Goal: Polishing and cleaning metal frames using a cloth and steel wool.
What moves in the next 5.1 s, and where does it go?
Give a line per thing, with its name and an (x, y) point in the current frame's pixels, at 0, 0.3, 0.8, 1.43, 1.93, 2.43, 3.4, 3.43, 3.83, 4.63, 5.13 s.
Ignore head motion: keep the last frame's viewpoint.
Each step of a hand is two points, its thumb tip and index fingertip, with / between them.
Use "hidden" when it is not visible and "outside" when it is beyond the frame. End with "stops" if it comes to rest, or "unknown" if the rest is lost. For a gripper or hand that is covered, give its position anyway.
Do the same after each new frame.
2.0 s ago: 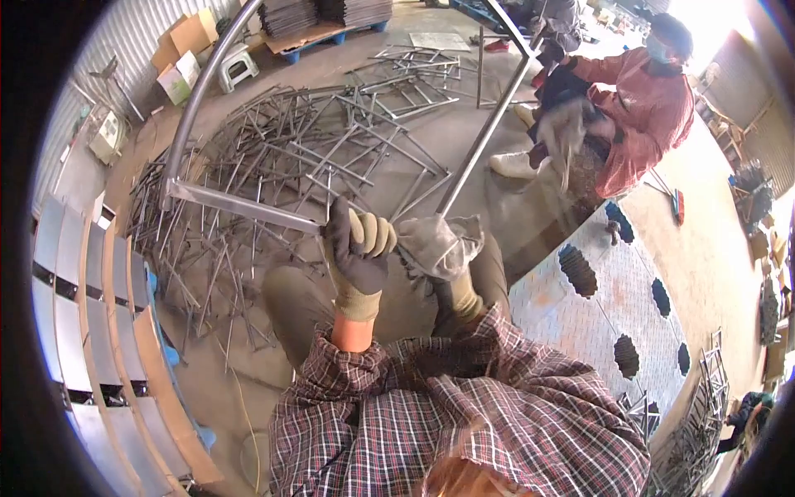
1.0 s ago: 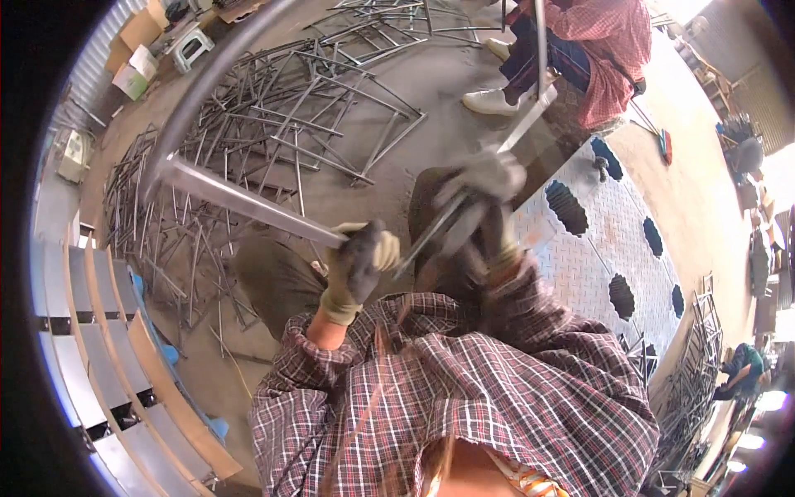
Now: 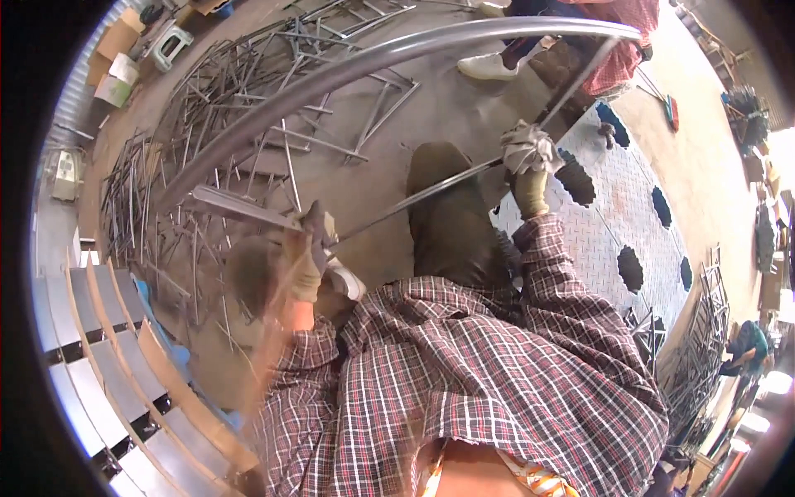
metal tube frame with curved bar: (397, 130) (394, 124) (388, 110) (484, 91) (405, 123) (412, 77) (637, 365) (638, 366) (628, 364) hidden hidden
grey cleaning cloth: (530, 148) (532, 154) (595, 138) (318, 112) (564, 106) (536, 160) (604, 389) (606, 389) (612, 419) (411, 126) (383, 171)
left hand: (316, 209)/(319, 232) (314, 197)/(315, 222) (311, 200)/(321, 208) (360, 199)/(362, 202) (325, 203)/(331, 203) (298, 153)/(293, 134) (380, 144)/(386, 136) (382, 147)/(387, 136) (343, 150)/(350, 146) (371, 198)/(362, 195) (371, 202)/(367, 191)
right hand: (514, 152)/(517, 136) (524, 160)/(516, 145) (602, 143)/(602, 137) (335, 128)/(278, 93) (565, 109)/(555, 105) (517, 167)/(524, 160) (583, 434)/(585, 440) (580, 441)/(581, 447) (592, 413)/(595, 419) (427, 181)/(408, 158) (394, 184)/(398, 177)

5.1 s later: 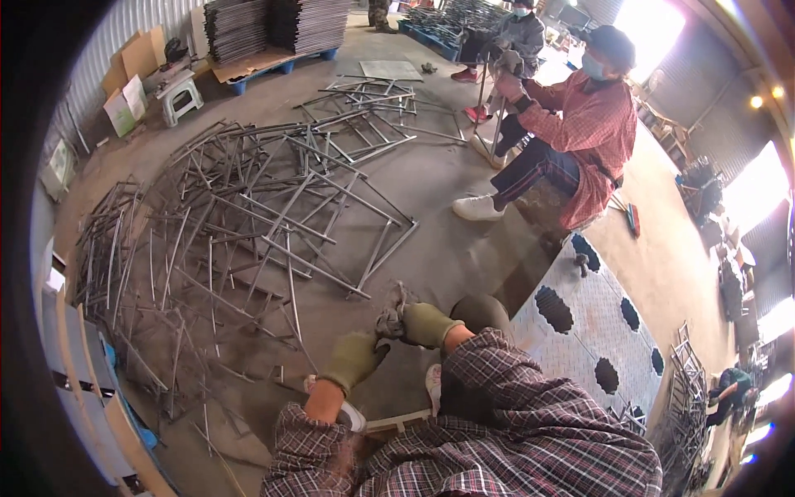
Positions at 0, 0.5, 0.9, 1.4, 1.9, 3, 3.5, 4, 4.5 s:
grey cleaning cloth: (393, 319) (394, 323) (399, 324) (398, 323) (385, 327) (386, 329) (392, 304) (413, 329) (416, 322)
left hand: (386, 349)/(378, 337) (398, 337)/(387, 293) (407, 349)/(389, 306) (400, 339)/(384, 305) (392, 343)/(377, 304) (390, 343)/(377, 307) (340, 309)/(339, 298) (301, 281)/(302, 285) (299, 225)/(307, 236)
right hand: (403, 333)/(406, 326) (404, 336)/(405, 331) (407, 335)/(404, 329) (405, 332)/(404, 326) (397, 333)/(397, 327) (397, 334)/(397, 328) (389, 318)/(397, 306) (413, 339)/(400, 321) (415, 330)/(400, 311)

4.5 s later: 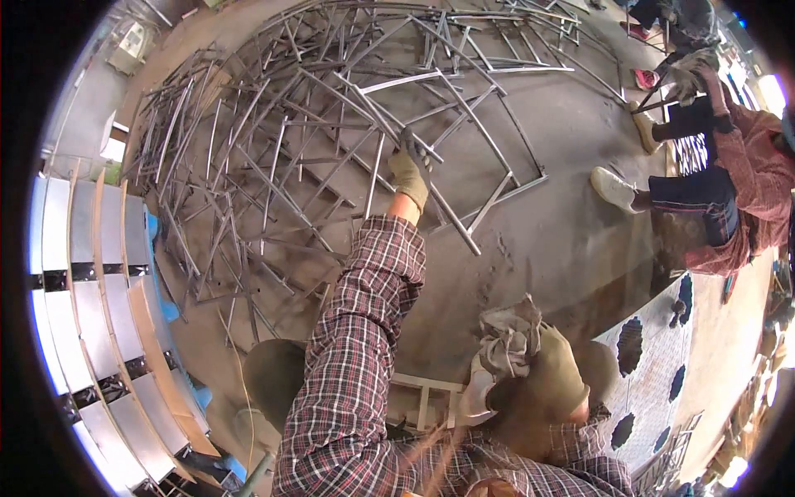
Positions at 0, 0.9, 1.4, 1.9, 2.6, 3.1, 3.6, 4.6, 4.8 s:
grey cleaning cloth: (509, 338) (620, 397) (568, 387) (568, 387) hidden hidden hidden hidden hidden
metal tube frame with curved bar: (429, 130) (481, 253) (471, 269) (482, 288) (507, 317) (497, 302) (495, 282) (560, 182) (545, 173)
left hand: (404, 130)/(412, 146) (418, 290)/(400, 310) (407, 316)/(402, 303) (410, 327)/(402, 309) (466, 310)/(450, 290) (438, 285)/(434, 234) (423, 272)/(412, 213) (387, 219)/(393, 211) (395, 223)/(397, 202)
right hand: (506, 359)/(499, 328) (618, 401)/(615, 401) (591, 402)/(595, 405) (515, 395)/(519, 396) (575, 306)/(602, 275) (592, 280)/(601, 266) (591, 260)/(595, 251) (700, 251)/(710, 203) (701, 218)/(714, 183)

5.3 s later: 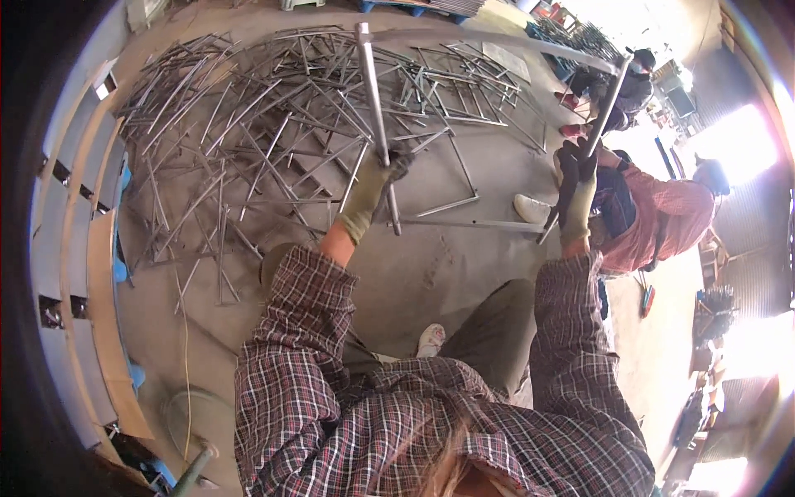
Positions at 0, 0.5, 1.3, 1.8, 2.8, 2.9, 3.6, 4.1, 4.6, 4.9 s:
metal tube frame with curved bar: (484, 137) (457, 137) (486, 165) (481, 145) (481, 106) (492, 104) (498, 168) (482, 148) (488, 124) (488, 122)
left hand: (404, 158)/(401, 147) (365, 139)/(365, 132) (398, 144)/(376, 102) (392, 146)/(380, 129) (407, 146)/(392, 131) (399, 134)/(385, 122) (447, 155)/(411, 95) (413, 149)/(393, 130) (410, 149)/(405, 137) (406, 144)/(403, 135)
right hand: (593, 155)/(576, 142) (544, 166)/(546, 149) (545, 210)/(531, 209) (561, 182)/(554, 173) (569, 111)/(570, 110) (575, 130)/(570, 128) (541, 213)/(524, 213) (549, 189)/(553, 181) (573, 130)/(580, 126) (572, 125)/(585, 115)

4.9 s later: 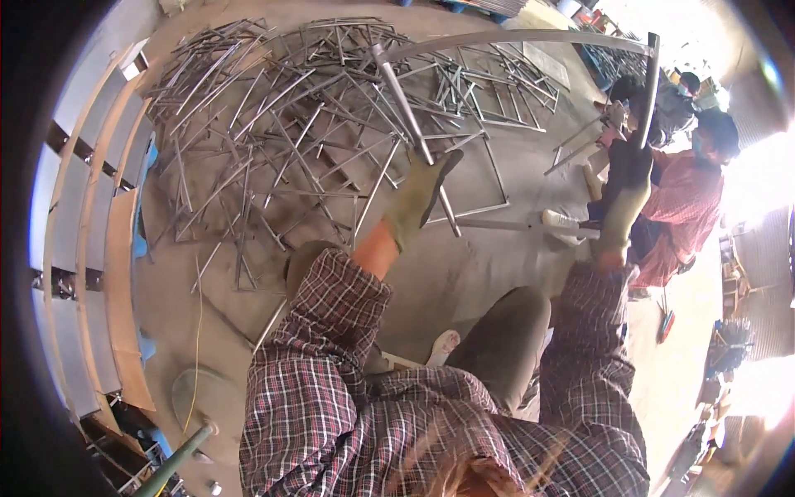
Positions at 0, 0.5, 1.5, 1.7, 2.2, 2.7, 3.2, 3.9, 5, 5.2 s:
metal tube frame with curved bar: (528, 134) (532, 158) (486, 179) (480, 160) (473, 148) (467, 139) (465, 147) (479, 158) (478, 220) (479, 216)
left hand: (440, 151)/(437, 139) (413, 128)/(389, 90) (400, 147)/(406, 145) (384, 141)/(390, 141) (376, 133)/(382, 135) (361, 127)/(367, 130) (366, 134)/(372, 130) (393, 137)/(398, 134) (466, 224)/(452, 221) (460, 231)/(450, 224)
right hand: (615, 147)/(629, 137) (595, 209)/(594, 202) (555, 215)/(556, 202) (549, 206)/(549, 195) (538, 192)/(539, 180) (540, 178)/(540, 166) (533, 183)/(531, 173) (542, 201)/(547, 193) (524, 209)/(531, 198) (522, 206)/(532, 195)

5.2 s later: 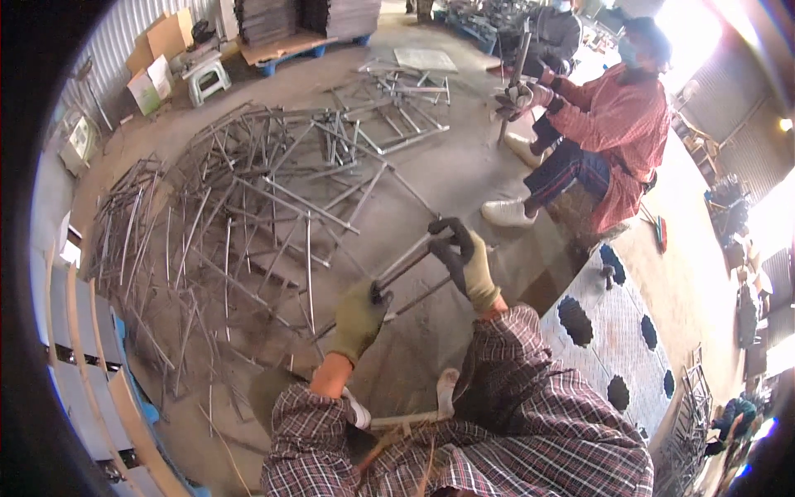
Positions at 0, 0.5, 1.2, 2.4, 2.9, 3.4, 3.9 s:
metal tube frame with curved bar: (397, 276) (394, 282) (385, 282) (352, 191) (389, 195) (383, 249) (403, 284)
left hand: (390, 295)/(379, 292) (384, 303)/(372, 290) (375, 304)/(359, 269) (292, 255)/(296, 241) (320, 250)/(318, 241) (359, 264)/(343, 272) (384, 289)/(366, 290)
right hand: (432, 247)/(437, 228) (423, 254)/(425, 233) (430, 258)/(429, 244) (473, 187)/(479, 160) (483, 196)/(500, 170) (456, 226)/(486, 164) (464, 225)/(461, 204)

